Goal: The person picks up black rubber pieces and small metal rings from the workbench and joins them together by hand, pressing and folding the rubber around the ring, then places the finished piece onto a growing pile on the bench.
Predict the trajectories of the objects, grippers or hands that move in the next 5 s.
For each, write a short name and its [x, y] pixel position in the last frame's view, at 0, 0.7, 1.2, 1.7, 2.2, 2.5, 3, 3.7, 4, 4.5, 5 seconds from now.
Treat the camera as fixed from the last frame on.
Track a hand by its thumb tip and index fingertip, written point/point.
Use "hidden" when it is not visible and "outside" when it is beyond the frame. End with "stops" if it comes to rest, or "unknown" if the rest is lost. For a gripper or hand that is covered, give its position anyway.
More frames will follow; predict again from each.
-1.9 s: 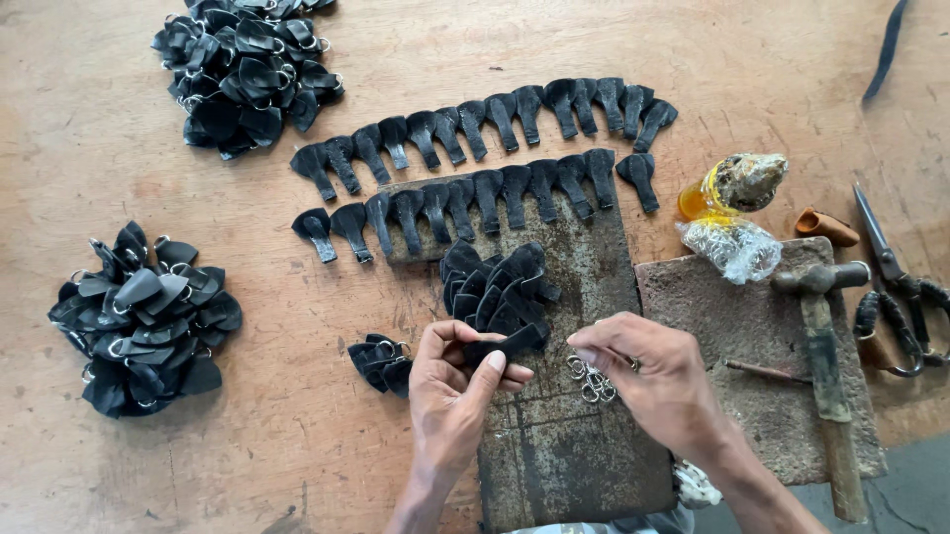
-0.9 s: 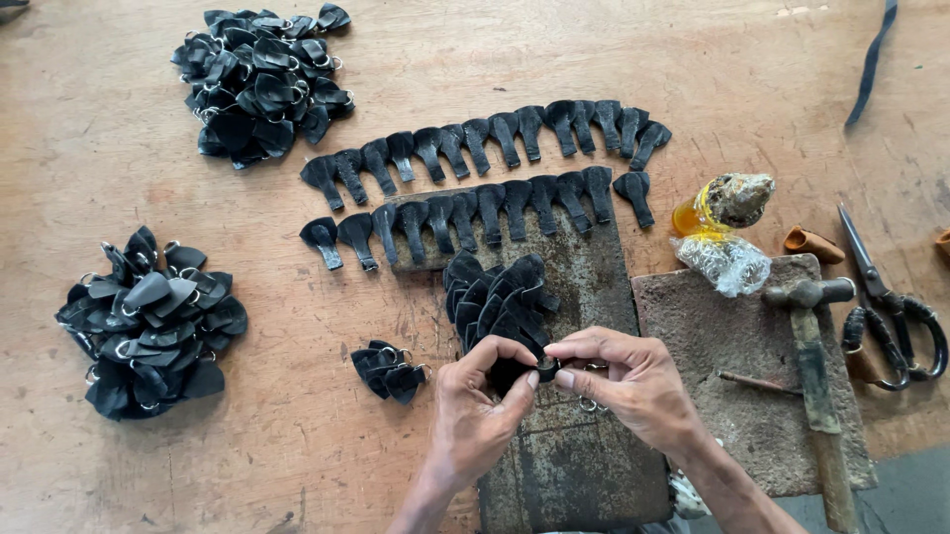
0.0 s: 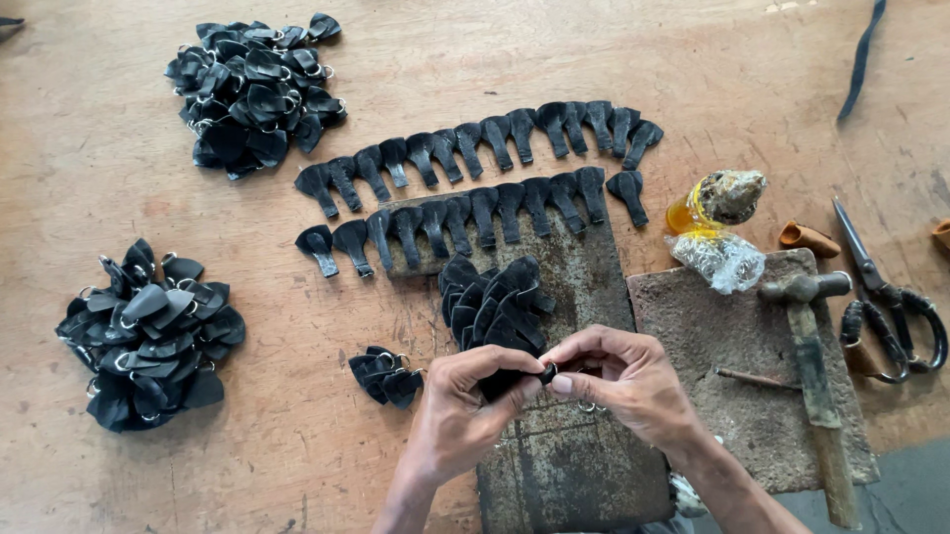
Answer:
black rubber tab: [512, 381] [514, 371] [525, 383] [532, 378] [535, 354] stops
small metal ring: [551, 368] [547, 373] [549, 373] [544, 381] [555, 367] [559, 357] [557, 350] hidden hidden hidden hidden
left hand: [536, 388]/[539, 369] [542, 379]/[541, 364] [556, 391]/[553, 361] [542, 388]/[538, 367] [550, 381]/[532, 367] [546, 375]/[540, 366] [517, 356]/[516, 338] [514, 350]/[511, 332] [516, 351]/[512, 330] [520, 349]/[528, 339] [531, 366]/[528, 356]
right hand: [559, 387]/[553, 360] [559, 390]/[549, 357] [568, 369]/[565, 347] [584, 366]/[567, 346] [567, 375]/[559, 359] [567, 372]/[557, 345] [561, 362]/[548, 342] [559, 358]/[550, 341] [560, 356]/[551, 340] [556, 358]/[548, 348] [551, 371]/[549, 354]

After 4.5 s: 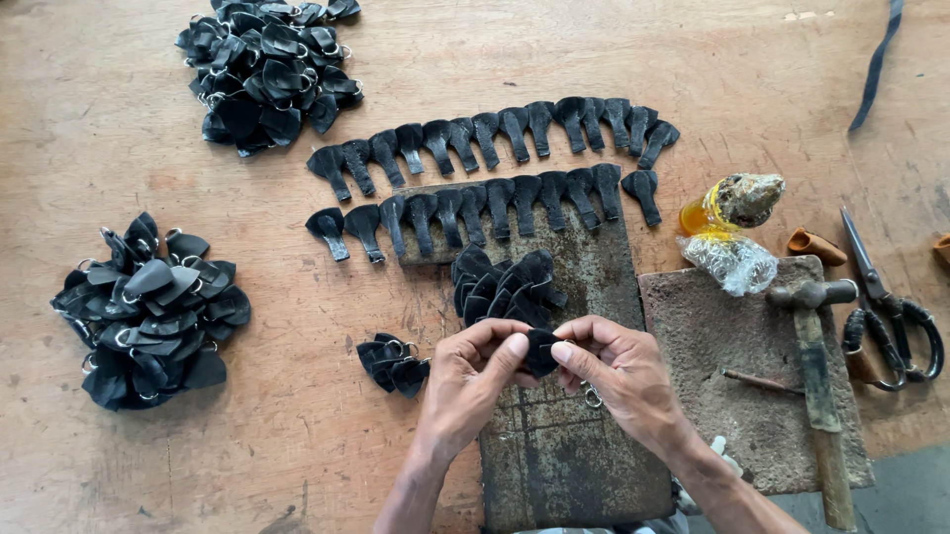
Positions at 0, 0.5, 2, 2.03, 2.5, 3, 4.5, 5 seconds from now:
black rubber tab: [540, 353] [541, 349] hidden hidden [554, 394] hidden [420, 386] [420, 386]
left hand: [526, 343]/[534, 334] [537, 360]/[535, 351] [566, 398]/[562, 401] [563, 396]/[560, 396] [555, 390]/[562, 392] [554, 442]/[553, 435] [486, 352]/[514, 317] [514, 372]/[526, 348]
right hand: [560, 354]/[552, 343] [555, 367]/[553, 350] [574, 405]/[571, 390] [571, 400]/[568, 388] [563, 396]/[563, 388] [570, 433]/[564, 425] [593, 363]/[596, 352] [594, 363]/[583, 351]

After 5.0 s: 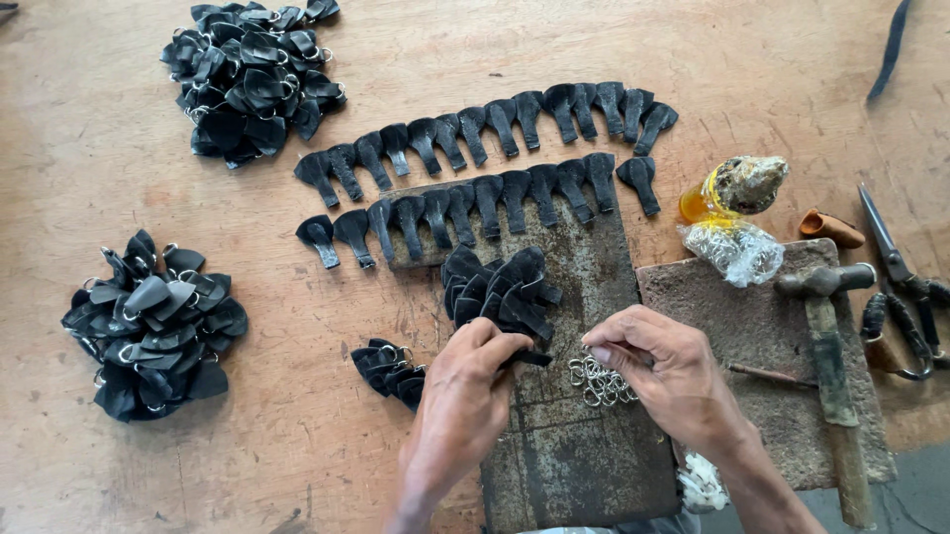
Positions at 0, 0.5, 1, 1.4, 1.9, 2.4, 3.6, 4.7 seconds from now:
black rubber tab: [520, 355] [521, 362] [523, 361] [523, 357] [520, 365] [522, 371] [533, 370] [536, 353]
small metal ring: [589, 352] [566, 356] [563, 349] [560, 343] [559, 356] [561, 364] [557, 366] [564, 363]
left hand: [516, 369]/[527, 345] [528, 378]/[529, 357] [542, 375]/[542, 353] [541, 363]/[543, 345] [546, 366]/[548, 357] [553, 370]/[548, 362] [554, 381]/[557, 353] [555, 370]/[530, 340]
right hand: [598, 357]/[586, 346] [571, 377]/[568, 350] [568, 371]/[562, 339] [571, 356]/[552, 330] [566, 371]/[556, 348] [568, 384]/[560, 356] [581, 361]/[580, 338] [574, 371]/[563, 348]

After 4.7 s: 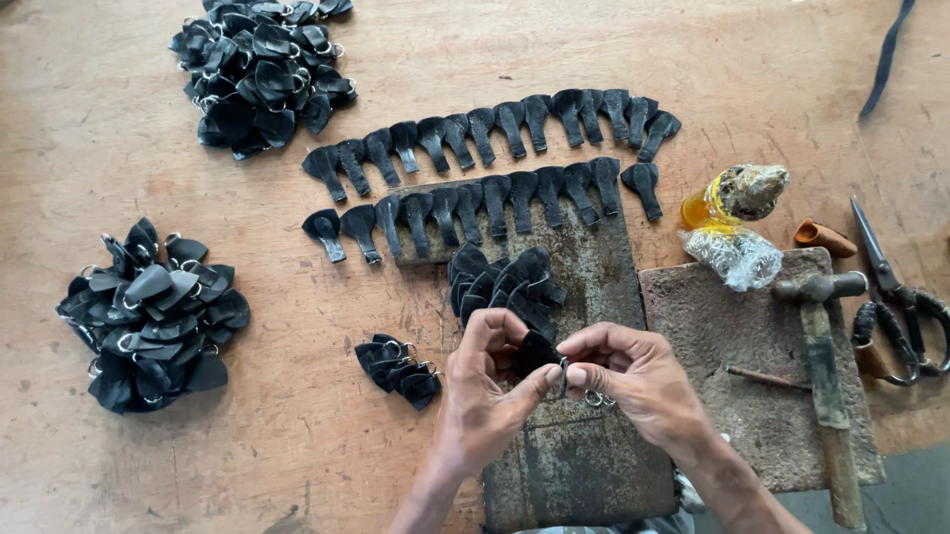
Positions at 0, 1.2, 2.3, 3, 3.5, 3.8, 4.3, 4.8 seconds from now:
black rubber tab: [536, 353] [544, 354] [545, 355] [541, 351] [531, 356] [538, 369] [537, 375] [535, 411]
small metal ring: [564, 363] [570, 350] hidden hidden [549, 346] [568, 371] hidden hidden
left hand: [556, 370]/[531, 340] [526, 351]/[526, 328] [528, 347]/[527, 330] [542, 356]/[545, 350] [537, 357]/[536, 354] [537, 376]/[541, 368] [533, 384]/[541, 371] [550, 402]/[551, 403]
right hand: [574, 372]/[562, 349] [570, 359]/[562, 343] [569, 358]/[561, 345] [555, 362]/[555, 351] [559, 361]/[566, 352] [573, 375]/[574, 376] [562, 393]/[553, 369] [559, 401]/[562, 401]

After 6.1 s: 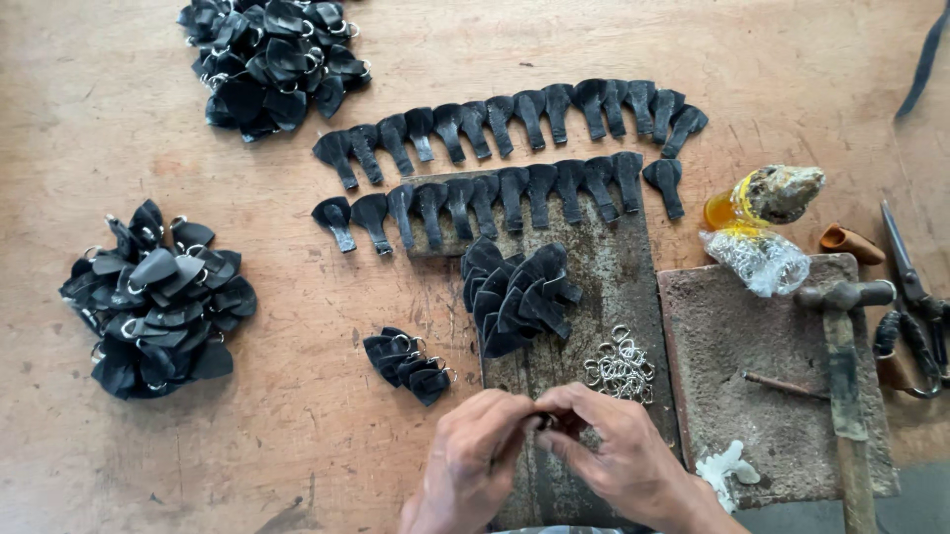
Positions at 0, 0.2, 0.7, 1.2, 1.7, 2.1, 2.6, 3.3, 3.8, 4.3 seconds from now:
black rubber tab: [534, 423] [461, 401] [430, 390] stops
black rubber tab: [540, 309] [540, 309] [540, 309] [543, 314] [553, 327] [543, 319] [525, 355] [540, 353] [532, 352] [533, 356]
small metal ring: [545, 421] [471, 404] [458, 390] [445, 375] [445, 375] hidden hidden hidden hidden hidden
small metal ring: hidden hidden hidden hidden hidden hidden hidden [591, 327] [576, 353] [566, 357]
left hand: [531, 423]/[534, 409] [462, 407]/[462, 390] [524, 338]/[529, 302] [509, 329]/[535, 294] [524, 327]/[546, 267] [533, 325]/[542, 302] [523, 360]/[537, 309] [548, 357]/[553, 319] [554, 359]/[551, 343] [556, 358]/[554, 342]
right hand: [544, 444]/[545, 414] [580, 378]/[579, 352] [597, 305]/[566, 284] [588, 380]/[587, 364] [597, 350]/[584, 312] [616, 316]/[557, 277] [584, 317]/[571, 278] [604, 332]/[592, 310] [587, 353]/[578, 333] [572, 376]/[568, 326]

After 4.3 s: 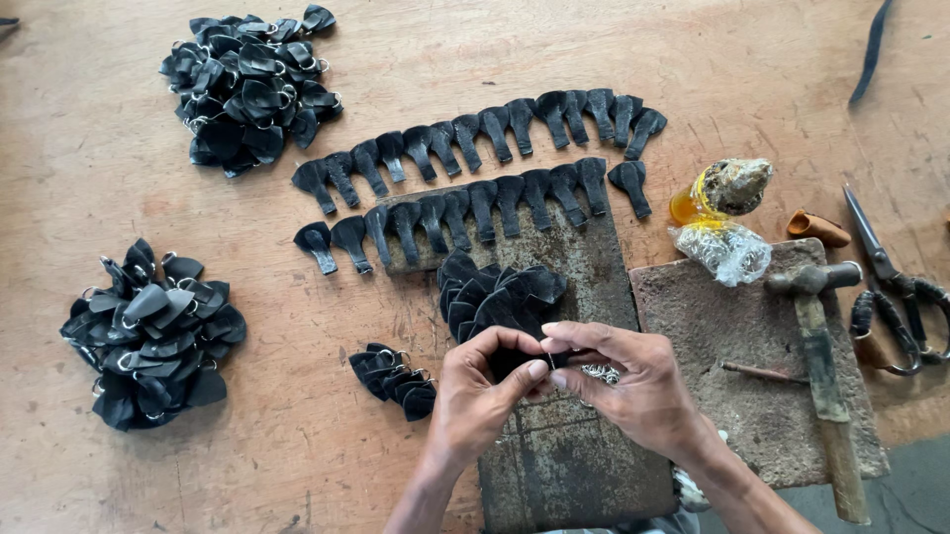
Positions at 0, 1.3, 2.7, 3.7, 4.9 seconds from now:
black rubber tab: [520, 362] [529, 368] [536, 340] [539, 344] [530, 373]
left hand: [542, 363]/[540, 347] [551, 378]/[542, 349] [539, 352]/[536, 353] [503, 326]/[521, 317] [541, 376]/[541, 367]
right hand: [560, 379]/[552, 330] [577, 358]/[577, 307] [561, 358]/[551, 334] [558, 344]/[552, 331] [557, 386]/[570, 380]

